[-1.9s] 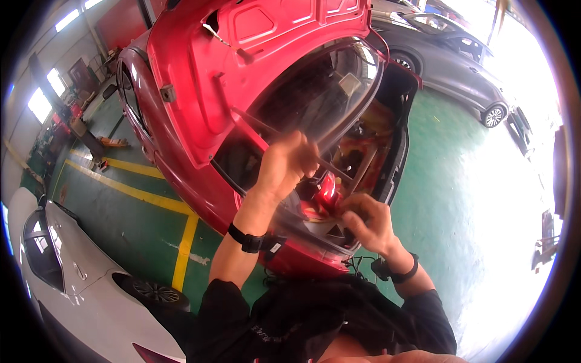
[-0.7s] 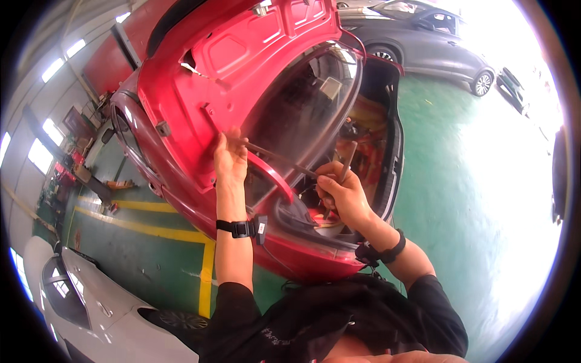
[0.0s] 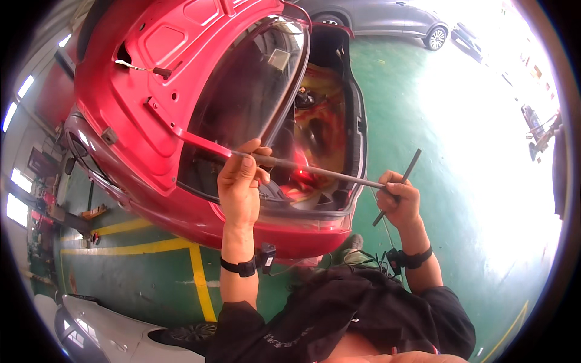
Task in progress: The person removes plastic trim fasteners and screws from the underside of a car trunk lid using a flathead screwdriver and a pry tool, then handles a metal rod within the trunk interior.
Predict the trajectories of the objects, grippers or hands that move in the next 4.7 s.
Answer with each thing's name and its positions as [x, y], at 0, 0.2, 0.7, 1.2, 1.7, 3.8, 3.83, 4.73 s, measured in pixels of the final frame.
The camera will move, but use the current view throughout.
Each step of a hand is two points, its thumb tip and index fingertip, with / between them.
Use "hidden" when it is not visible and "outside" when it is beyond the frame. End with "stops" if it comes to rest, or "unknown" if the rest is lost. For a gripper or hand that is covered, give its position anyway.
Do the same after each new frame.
metal T-handle socket wrench: [329, 173] [352, 177] [438, 166] [446, 149] [432, 111] [310, 1] stops
left hand: [247, 156]/[255, 141] [286, 161]/[291, 145] [351, 169]/[363, 176] [401, 167]/[403, 167] [340, 150]/[341, 152] [333, 107]/[330, 112] [332, 107]/[330, 112] [324, 97]/[322, 101]
right hand: [392, 183]/[386, 186] [408, 185]/[402, 188] [468, 181]/[465, 184] [473, 163]/[470, 163] [457, 116]/[454, 117] [319, 4]/[320, 4] stops

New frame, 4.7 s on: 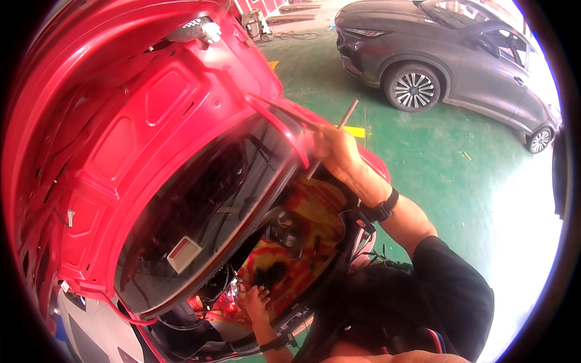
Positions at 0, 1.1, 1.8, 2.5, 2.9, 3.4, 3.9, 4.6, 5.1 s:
metal T-handle socket wrench: [296, 117] [286, 120] [287, 119] [278, 109] [278, 115] [279, 109] [284, 113] [280, 111] [277, 111]
left hand: [254, 288]/[255, 286] [252, 266]/[253, 263] [287, 118]/[306, 120] [281, 110]/[295, 116] [281, 106]/[291, 112] [289, 107]/[298, 110] [284, 110]/[292, 117] [273, 105]/[288, 112] [278, 111]/[290, 117]
right hand: [320, 127]/[316, 129] [301, 127]/[299, 130] [309, 139]/[308, 123] [301, 139]/[308, 121] [316, 127]/[317, 134] [297, 135]/[301, 118] [307, 117]/[303, 143] [312, 129]/[314, 133] [298, 147]/[296, 127]

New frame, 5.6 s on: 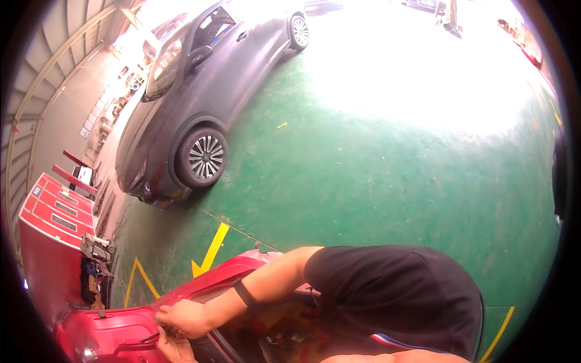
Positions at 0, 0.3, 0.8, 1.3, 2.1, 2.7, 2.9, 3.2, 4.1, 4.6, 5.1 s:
metal T-handle socket wrench: [158, 333] [160, 336] [158, 338] [156, 336] [168, 333] [169, 337] [166, 335] [172, 336] [172, 331] [184, 328] [216, 331]
left hand: [158, 328]/[166, 323] [157, 330]/[163, 325] [158, 332]/[165, 327] [156, 328]/[164, 322] [156, 333]/[160, 329] [161, 330]/[165, 328] [161, 327]/[165, 324] [158, 326]/[161, 324] [144, 337]/[150, 336] [152, 342]/[157, 339] outside/[190, 360]
right hand: [178, 334]/[171, 323] [182, 337]/[181, 327] [191, 344]/[174, 338] [183, 338]/[173, 330] [191, 338]/[180, 322] [188, 324]/[196, 323] [179, 326]/[171, 319] [212, 346]/[206, 341] [184, 325]/[174, 321] [205, 315]/[198, 316] [239, 274]/[240, 276]

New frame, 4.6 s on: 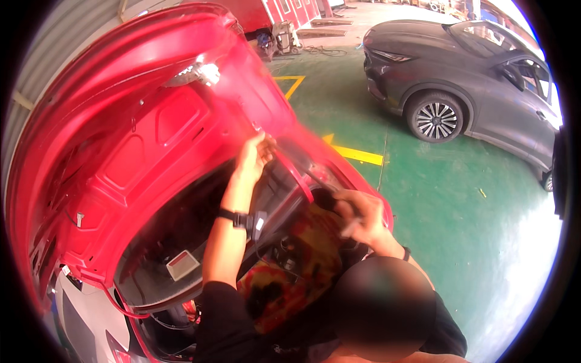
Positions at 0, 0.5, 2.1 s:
metal T-handle socket wrench: [307, 173] [334, 225] [365, 239]
left hand: [261, 133]/[268, 138] [266, 208]/[277, 197] [268, 320]/[269, 320]
right hand: [343, 202]/[341, 197] [406, 236]/[400, 234] [411, 254]/[415, 250]

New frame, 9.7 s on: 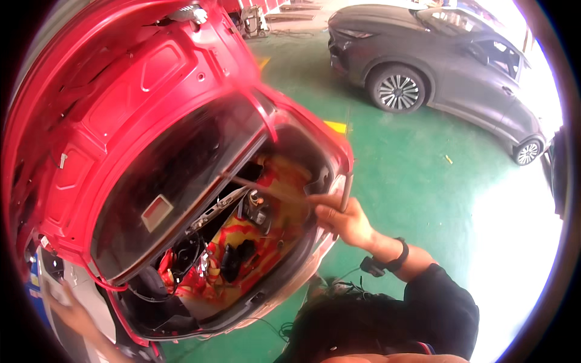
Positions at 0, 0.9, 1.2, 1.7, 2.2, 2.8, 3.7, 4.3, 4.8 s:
metal T-handle socket wrench: [281, 195] [181, 337] [151, 344] [121, 315] [88, 297] [76, 285] [73, 281] stops
left hand: [58, 282]/[44, 279] outside outside outside [96, 292]/[94, 285] [92, 253]/[97, 252] [103, 251]/[103, 250] stops
right hand: [319, 207]/[308, 200] [205, 343]/[197, 337] [169, 351]/[164, 346] [135, 327]/[132, 321] [102, 321]/[101, 311] [83, 307]/[83, 298] [82, 304]/[81, 301] [82, 304]/[80, 300] [89, 312]/[77, 295]

